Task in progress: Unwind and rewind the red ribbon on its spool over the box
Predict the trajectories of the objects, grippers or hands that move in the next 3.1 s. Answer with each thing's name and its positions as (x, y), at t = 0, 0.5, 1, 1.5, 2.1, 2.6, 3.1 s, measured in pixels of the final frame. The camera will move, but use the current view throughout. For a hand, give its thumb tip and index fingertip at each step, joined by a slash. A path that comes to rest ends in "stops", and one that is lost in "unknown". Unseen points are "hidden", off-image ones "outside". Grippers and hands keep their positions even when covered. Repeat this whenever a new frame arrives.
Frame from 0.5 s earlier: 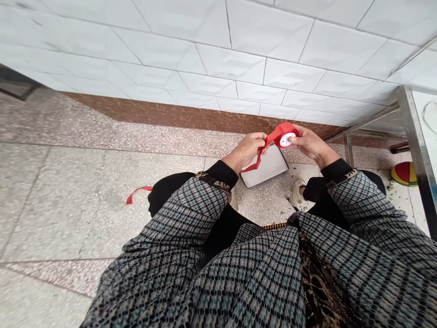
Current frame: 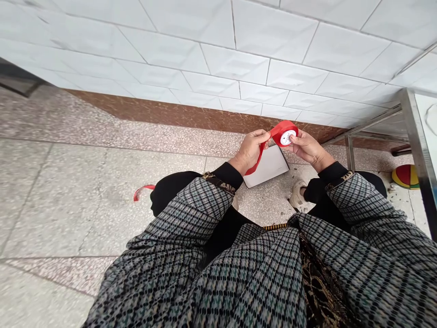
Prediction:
red ribbon spool: (285, 134) (286, 133) (283, 137) (280, 150) (286, 143) (287, 138) (286, 136)
left hand: (273, 134)/(266, 140) (278, 136)/(268, 141) (278, 142)/(275, 137) (275, 153)/(272, 148) (274, 146)/(266, 149) (270, 137)/(261, 143) (277, 141)/(270, 143)
right hand: (288, 137)/(283, 131) (289, 137)/(285, 129) (286, 141)/(279, 133) (281, 153)/(275, 138) (285, 147)/(282, 137) (291, 139)/(282, 132) (290, 138)/(283, 132)

